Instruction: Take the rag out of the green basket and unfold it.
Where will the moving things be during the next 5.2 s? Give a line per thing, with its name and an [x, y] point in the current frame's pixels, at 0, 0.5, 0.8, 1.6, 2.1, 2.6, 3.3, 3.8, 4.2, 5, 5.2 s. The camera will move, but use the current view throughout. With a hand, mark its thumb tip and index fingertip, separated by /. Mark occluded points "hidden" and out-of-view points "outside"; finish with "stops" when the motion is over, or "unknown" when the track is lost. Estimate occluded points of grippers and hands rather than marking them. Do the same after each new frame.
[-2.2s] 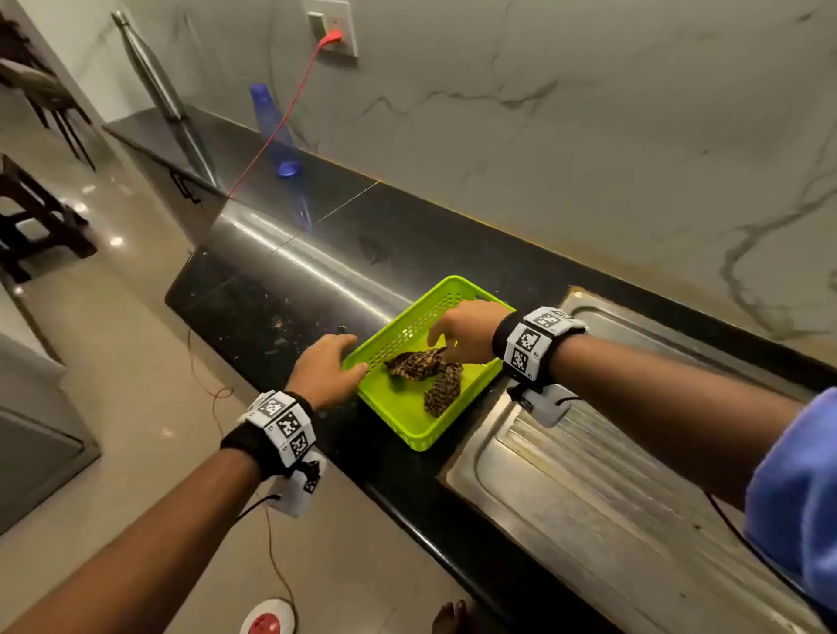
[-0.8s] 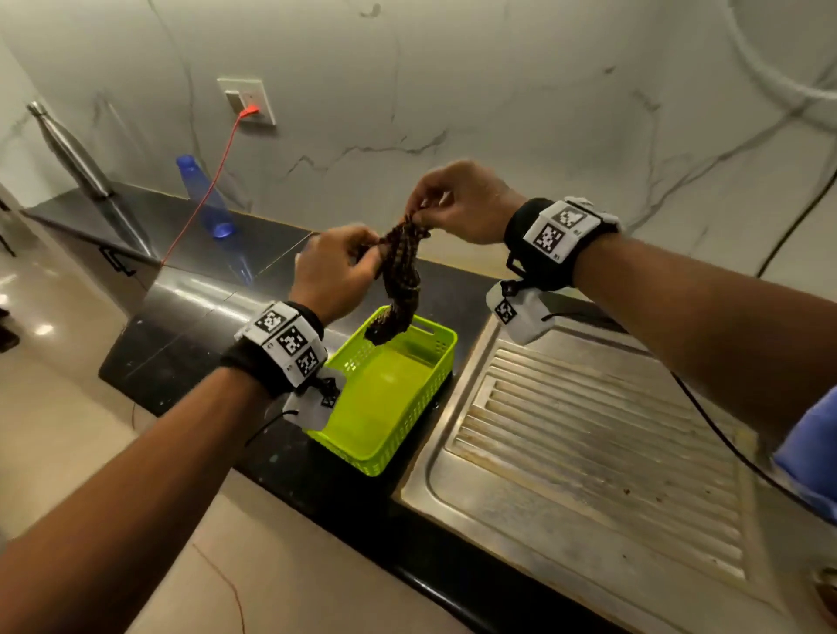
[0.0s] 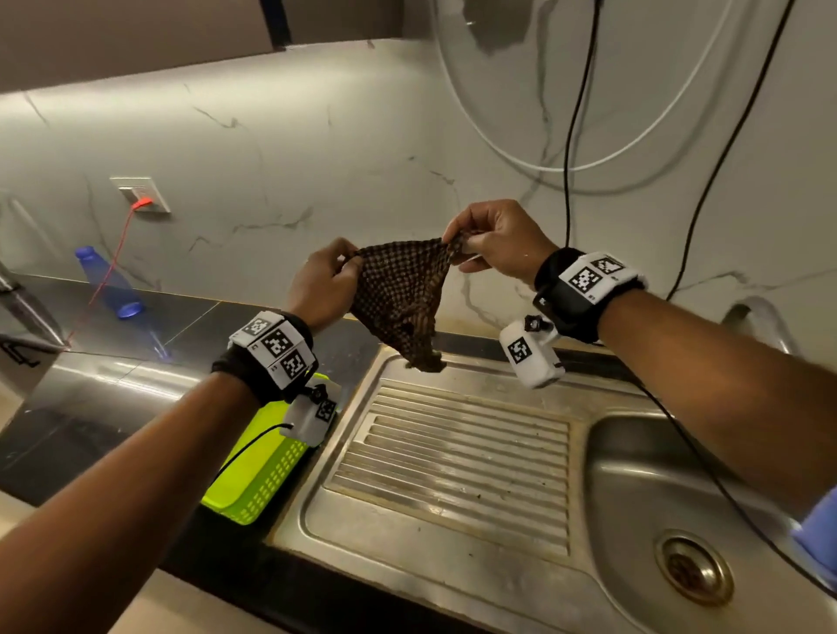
brown checkered rag: [402, 295] [403, 331] [381, 331] [379, 358] [377, 367] [397, 363] [384, 331] [385, 375] [391, 369] [416, 380] [408, 393]
left hand: [362, 255]/[369, 266] [363, 268]/[368, 277] [374, 290]/[376, 260] [387, 265]/[384, 275] [329, 276]/[331, 275] [371, 318]/[377, 317] [332, 290]/[336, 286] [385, 326]/[384, 330] [379, 323]/[379, 324] [334, 323]/[335, 304] [308, 339]/[316, 329]
right hand: [465, 245]/[446, 243] [439, 267]/[429, 252] [393, 260]/[376, 223] [385, 310]/[384, 299] [398, 335]/[405, 345] [370, 317]/[374, 318] [444, 312]/[449, 327] [401, 334]/[394, 328] [435, 349]/[429, 343] [471, 321]/[485, 331] [470, 334]/[481, 345]

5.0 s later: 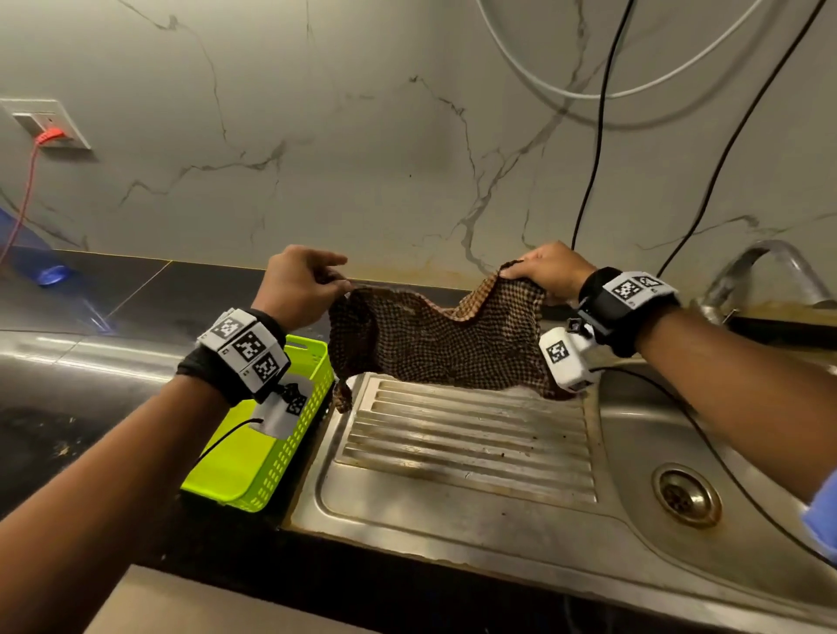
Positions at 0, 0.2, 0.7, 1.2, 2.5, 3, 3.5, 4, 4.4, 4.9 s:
brown checkered rag: [442, 342] [435, 357] [430, 378] [436, 377] [455, 357] [483, 357] [475, 359] [448, 355] [431, 339] [432, 346]
left hand: [347, 282]/[345, 259] [315, 302]/[320, 290] [320, 340]/[327, 323] [389, 312]/[378, 302] [432, 359]/[437, 349] [430, 354]/[432, 362] [446, 352]/[435, 363] [395, 331]/[400, 307] [384, 306]/[387, 306] [375, 304]/[380, 302]
right hand: [499, 275]/[511, 285] [500, 289]/[513, 300] [501, 307]/[517, 319] [456, 304]/[458, 302] [453, 282]/[441, 286] [505, 277]/[493, 280] [530, 275]/[519, 284] [527, 306]/[525, 312] [519, 288]/[507, 293] [503, 285]/[497, 285]

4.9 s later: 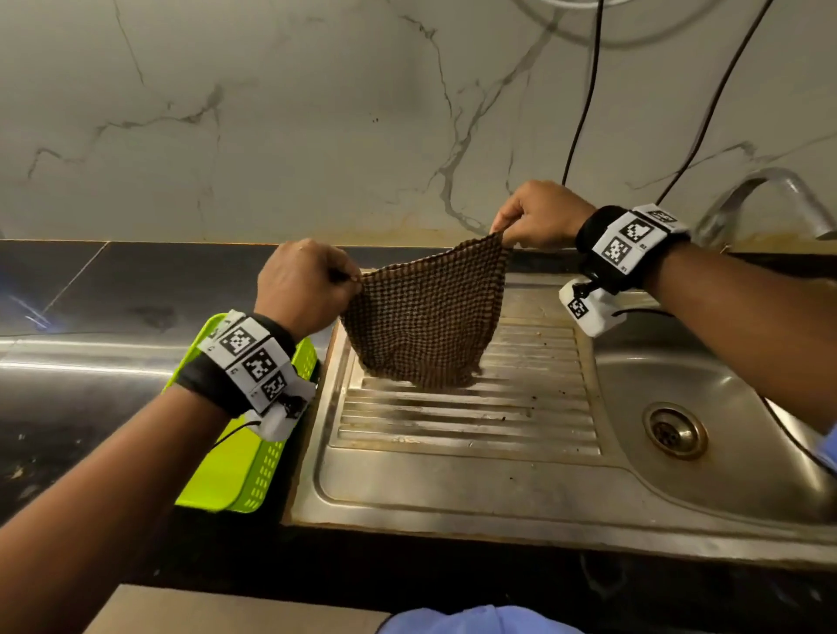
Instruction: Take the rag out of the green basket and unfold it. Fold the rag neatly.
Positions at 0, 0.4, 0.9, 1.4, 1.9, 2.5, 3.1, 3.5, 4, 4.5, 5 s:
brown checkered rag: [425, 316] [414, 323] [420, 333] [433, 347] [415, 312] [408, 380] [425, 497] [424, 490] [427, 489] [428, 492] [437, 530]
left hand: [357, 276]/[362, 273] [368, 312]/[371, 299] [371, 324]/[379, 314] [377, 343]/[385, 342] [353, 279]/[360, 280] [340, 416]/[352, 413] [381, 541]/[375, 540] [350, 440]/[350, 419] [347, 443]/[353, 431] [352, 456]/[367, 433] [359, 560]/[378, 522]
right hand: [497, 241]/[490, 241] [487, 256]/[479, 256] [475, 264]/[464, 262] [489, 288]/[469, 282] [502, 253]/[493, 259] [513, 383]/[498, 385] [507, 519]/[504, 508] [437, 416]/[410, 394] [434, 414]/[428, 407] [444, 416]/[431, 405] [489, 503]/[460, 492]

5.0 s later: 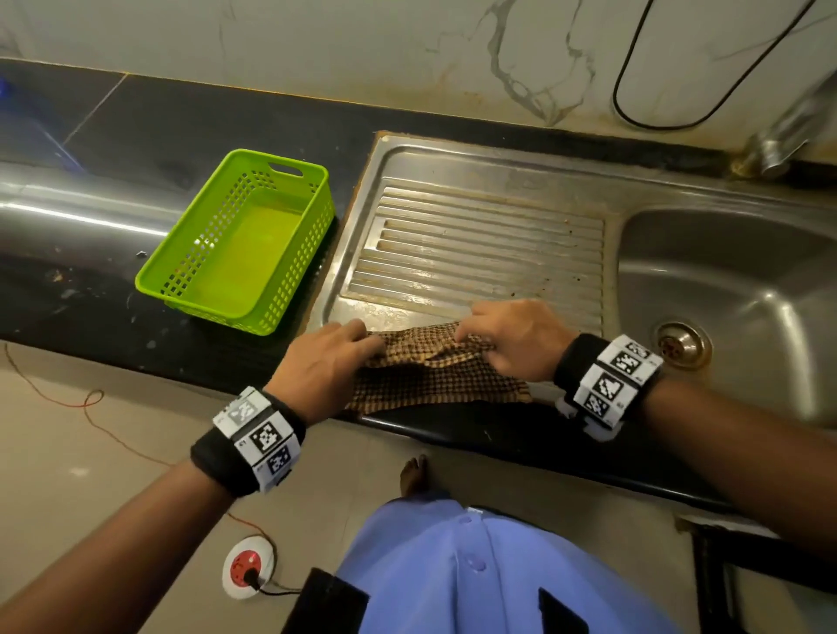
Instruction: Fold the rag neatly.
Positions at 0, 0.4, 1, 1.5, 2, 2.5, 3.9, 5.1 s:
brown checkered rag: [432, 367] [429, 369] [448, 366] [447, 363] [439, 364] [376, 381] [383, 384] [400, 388]
left hand: [358, 380]/[378, 351] [353, 418]/[371, 401] [408, 382]/[421, 355] [427, 396]/[439, 345] [390, 378]/[396, 365] [352, 381]/[359, 366] [373, 380]/[378, 328] [374, 392]/[386, 355]
right hand: [484, 352]/[459, 340] [501, 393]/[466, 371] [472, 342]/[467, 313] [476, 346]/[466, 316] [449, 320]/[442, 289] [338, 337]/[343, 307] [403, 386]/[408, 327] [423, 384]/[402, 365]

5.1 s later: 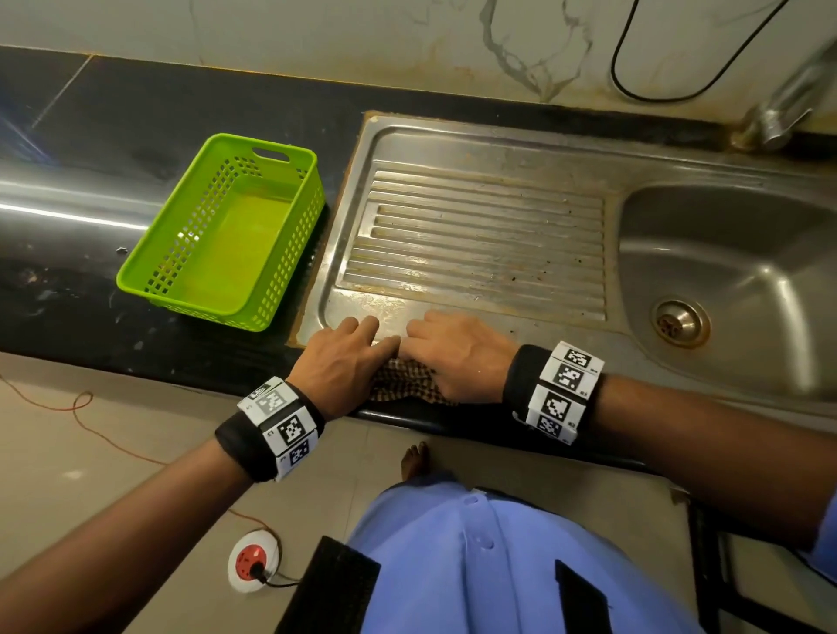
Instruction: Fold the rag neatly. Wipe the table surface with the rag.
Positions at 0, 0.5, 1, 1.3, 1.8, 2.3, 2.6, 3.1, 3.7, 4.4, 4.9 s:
brown checkered rag: [404, 380] [391, 378] [442, 347] [531, 310] [761, 294] outside outside outside outside outside outside
left hand: [377, 385]/[387, 347] [402, 394]/[406, 350] [420, 364]/[429, 329] [503, 332]/[526, 285] [743, 298]/[740, 288] outside outside outside outside outside outside
right hand: [428, 375]/[405, 356] [414, 400]/[424, 393] [449, 366]/[438, 307] [540, 329]/[537, 307] [773, 314]/[768, 289] outside outside outside outside outside outside

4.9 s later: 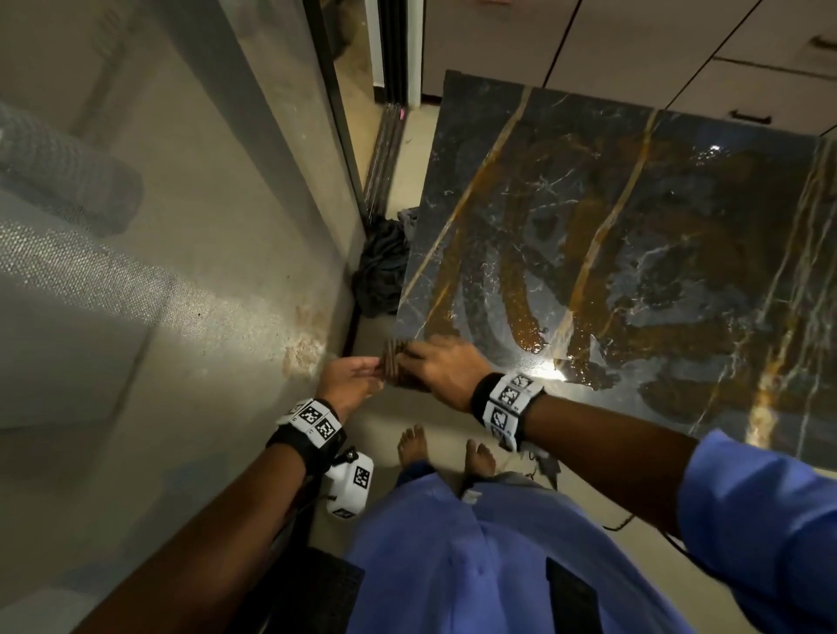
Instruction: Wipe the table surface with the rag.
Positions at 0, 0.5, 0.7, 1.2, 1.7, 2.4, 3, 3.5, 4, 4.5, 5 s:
brown checkered rag: [399, 363] [429, 368] [449, 300] [465, 339] [486, 369] [410, 284] [427, 238] [424, 224] [447, 239] [450, 242] [468, 234]
left hand: [377, 390]/[379, 366] [377, 389]/[383, 365] [377, 389]/[384, 365] [382, 375]/[382, 361] [380, 382]/[385, 365] [381, 380]/[384, 360] [431, 343]/[427, 308] [431, 346]/[438, 303] [432, 326]/[441, 271] [432, 330]/[443, 272] [427, 325]/[444, 280]
right hand: [415, 378]/[410, 362] [459, 386]/[439, 363] [460, 311]/[454, 300] [481, 361]/[470, 339] [506, 386]/[493, 367] [423, 297]/[414, 284] [448, 249]/[432, 218] [454, 236]/[426, 207] [478, 247]/[447, 221] [481, 252]/[452, 226] [500, 254]/[473, 218]

